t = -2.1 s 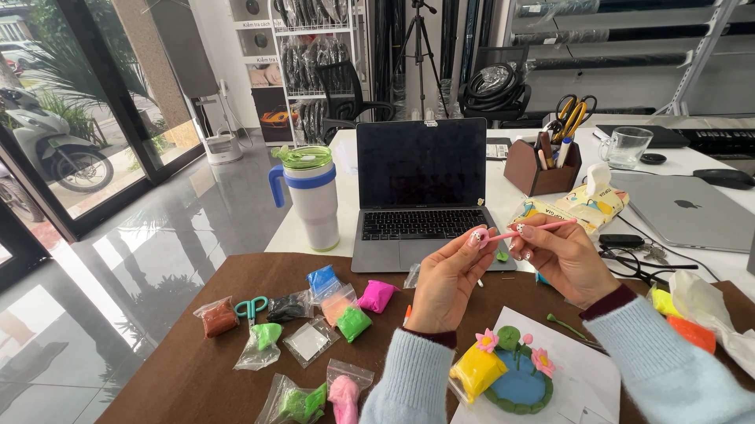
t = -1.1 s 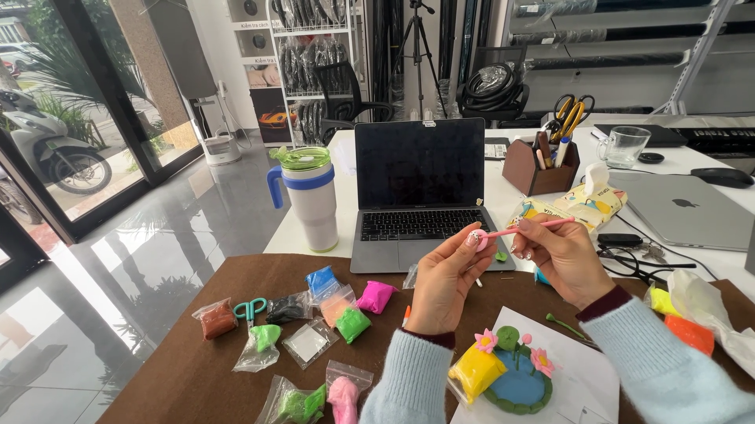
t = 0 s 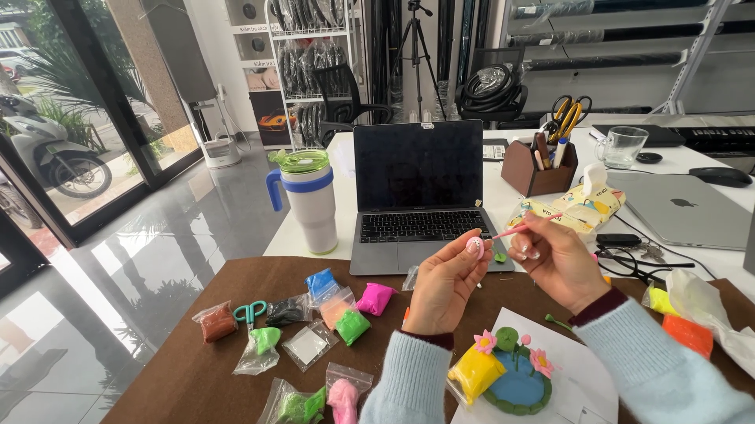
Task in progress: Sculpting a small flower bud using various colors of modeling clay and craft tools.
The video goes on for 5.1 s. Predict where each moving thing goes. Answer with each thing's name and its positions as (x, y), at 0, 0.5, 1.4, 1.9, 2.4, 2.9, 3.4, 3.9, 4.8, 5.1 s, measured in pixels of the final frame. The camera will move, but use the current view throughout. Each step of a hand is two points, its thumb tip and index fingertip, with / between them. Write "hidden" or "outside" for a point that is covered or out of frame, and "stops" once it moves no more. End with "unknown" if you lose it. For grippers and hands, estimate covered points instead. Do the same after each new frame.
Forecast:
pink clay ring: (475, 246) (476, 245) (478, 244) (478, 243) (480, 244) (484, 243) (490, 244) (496, 256) (488, 251) (496, 252)
pink sculpting tool: (523, 227) (506, 233) (513, 230) (521, 228) (526, 227) (554, 206) (526, 229) (527, 230) (510, 237) (532, 238)
left hand: (477, 244)/(480, 231) (480, 245)/(476, 227) (490, 247)/(482, 226) (490, 247)/(478, 226) (496, 250)/(480, 226) (500, 255)/(483, 227) (490, 237)/(492, 237) (488, 235)/(506, 272) (477, 238)/(494, 264) (486, 242)/(498, 264)
right hand: (525, 213)/(517, 229) (513, 218)/(500, 233) (520, 215)/(507, 227) (519, 216)/(509, 230) (518, 217)/(514, 233) (536, 209)/(518, 193) (500, 251)/(494, 228) (503, 256)/(494, 232) (496, 255)/(482, 235) (507, 228)/(496, 247)

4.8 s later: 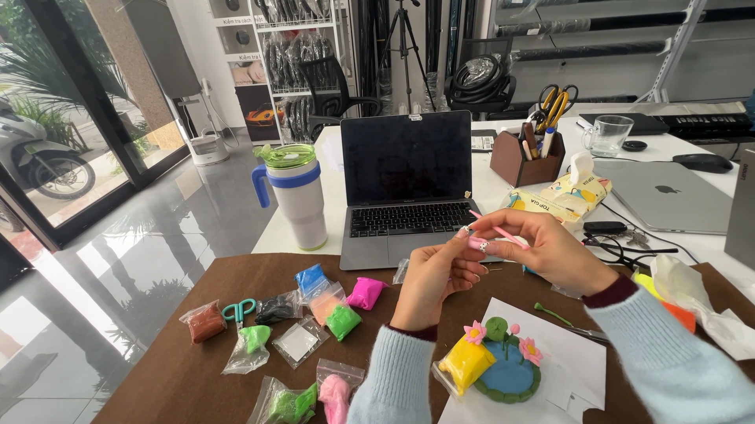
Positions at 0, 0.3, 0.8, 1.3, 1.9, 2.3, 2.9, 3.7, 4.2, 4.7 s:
pink clay ring: (478, 244) (485, 244) (493, 251) (482, 239) (480, 249) (477, 253) (478, 252) (458, 244) (406, 392) (408, 397)
pink sculpting tool: (499, 230) (521, 229) (526, 236) (536, 201) (520, 212) (514, 216) (519, 214) (575, 185) (634, 388) (656, 414)
left hand: (466, 231)/(484, 256) (475, 234)/(488, 257) (483, 241)/(494, 264) (472, 233)/(489, 245) (477, 236)/(487, 254) (476, 237)/(484, 260) (474, 239)/(483, 261) (451, 243)/(458, 261) (391, 384)/(384, 408) (490, 393)/(448, 335)
right hand: (485, 247)/(472, 228) (496, 220)/(485, 240) (489, 231)/(494, 256) (532, 197)/(521, 206) (512, 204)/(502, 216) (504, 211)/(499, 224) (511, 199)/(510, 220) (570, 165)/(565, 190) (580, 345)/(623, 365) (585, 357)/(610, 379)

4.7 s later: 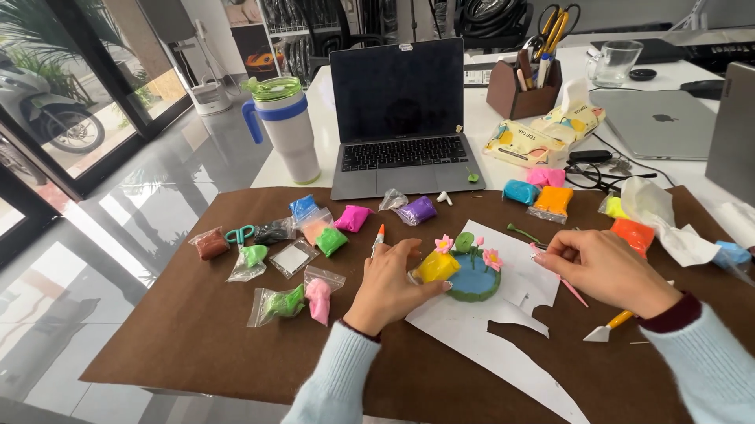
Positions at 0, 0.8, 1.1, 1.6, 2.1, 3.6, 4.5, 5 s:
bag of yellow clay: (435, 267) (399, 333) (397, 342) (472, 352) (474, 355) (435, 354) (445, 376) (438, 381)
left hand: (449, 286)/(419, 245) (405, 355)/(377, 305) (405, 367)/(377, 320) (459, 379)/(456, 320) (436, 354)/(442, 362) (440, 392)/(420, 410) (451, 399)/(440, 342) (441, 406)/(429, 335)
right hand: (536, 258)/(557, 275) (468, 316)/(501, 212) (476, 298)/(488, 206) (478, 337)/(462, 307) (485, 335)/(465, 325) (454, 380)/(473, 409) (474, 363)/(458, 364) (455, 393)/(478, 390)

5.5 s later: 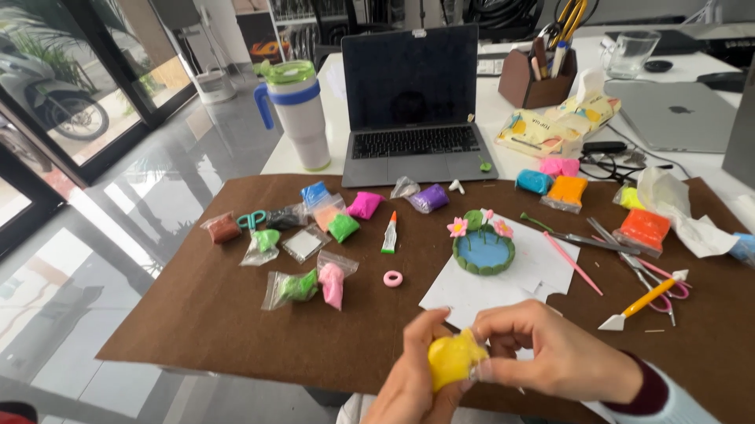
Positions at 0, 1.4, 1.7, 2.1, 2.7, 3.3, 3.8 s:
bag of yellow clay: (454, 358) (470, 359) (437, 346) (413, 333) (446, 338) (462, 346) (468, 344)
lump of yellow clay: hidden (505, 347) (537, 311) (515, 313) (493, 318) hidden hidden
left hand: (462, 376)/(438, 309) (466, 383)/(459, 311) (438, 369)/(426, 301) (431, 348)/(412, 304) (461, 353)/(447, 312) (469, 364)/(451, 303) (471, 361)/(454, 298)
right hand: (467, 370)/(479, 366) (487, 367)/(509, 371) (534, 324)/(530, 322) (519, 301)/(506, 308) (504, 315)/(491, 311) (479, 345)/(485, 344) (490, 342)/(487, 347)

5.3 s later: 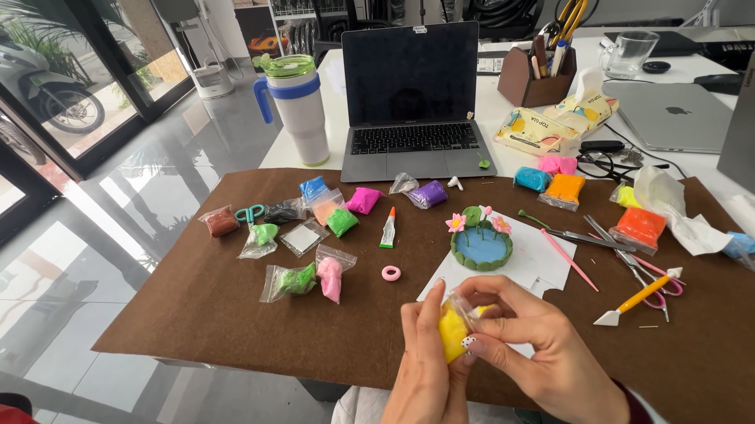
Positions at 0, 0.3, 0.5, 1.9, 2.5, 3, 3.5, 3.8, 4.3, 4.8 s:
bag of yellow clay: (454, 329) (448, 322) (448, 342) (467, 338) (445, 266) (443, 264) (424, 221) (375, 200) (371, 221) (371, 221)
bag of light orange clay: (564, 190) (564, 190) (564, 190) (564, 190) (564, 190) (564, 190) (564, 190) (564, 190) (565, 193) (585, 268)
left hand: (466, 348)/(437, 282) (453, 345)/(447, 301) (431, 315)/(439, 318) (452, 310)/(453, 317) (447, 237)/(452, 239) (461, 229)/(457, 240) (431, 188)/(428, 198) (402, 185)/(390, 172) (516, 235)/(516, 229) (573, 277)/(577, 289)
right hand: (474, 333)/(460, 339) (479, 324)/(476, 319) (470, 332)/(467, 332) (483, 314)/(499, 325) (460, 246)/(469, 248) (457, 241)/(472, 251) (473, 203)/(469, 205) (590, 171)/(580, 172) (578, 202)/(561, 180) (601, 302)/(582, 241)

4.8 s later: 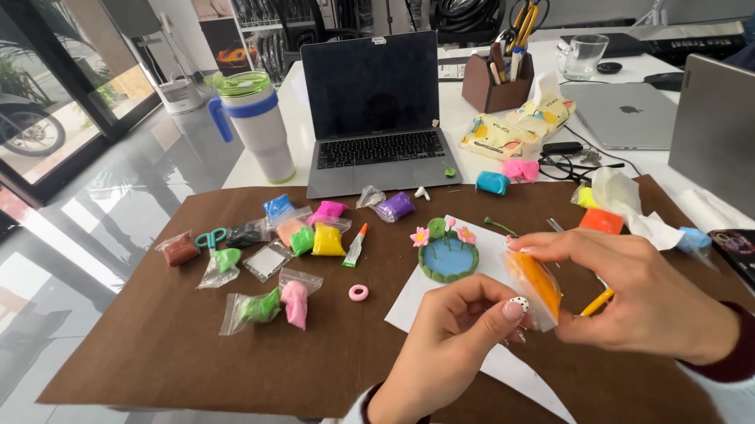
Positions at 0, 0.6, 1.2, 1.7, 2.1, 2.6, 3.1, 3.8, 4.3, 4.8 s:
lump of yellow clay: (461, 322) (461, 322) (461, 322) (461, 322) (461, 322) (461, 322) (461, 322) (461, 322) (453, 314) (504, 320)
bag of light orange clay: (534, 286) (521, 317) (454, 350) (433, 338) (433, 369) (394, 348) (386, 344) (373, 321) (353, 329) (353, 329)
cut white paper sheet: (425, 294) (425, 294) (425, 294) (425, 294) (425, 294) (425, 294) (425, 294) (425, 294) (425, 294) (465, 355)
left hand: (518, 301)/(525, 311) (501, 332)/(502, 333) (468, 395)/(450, 419) (456, 385)/(422, 375) (450, 383)/(433, 338) (419, 359)/(391, 317) (409, 353)/(383, 314) (391, 337)/(369, 296) (429, 321)/(443, 305) (459, 379)/(449, 367)
right hand: (555, 317)/(531, 258) (543, 337)/(512, 286) (479, 417)/outside (467, 352)/(489, 369) (454, 379)/(451, 378) (477, 311)/(476, 312) (477, 320)/(458, 316) (484, 314)/(463, 298) (467, 326)/(455, 306) (514, 336)/(499, 312)

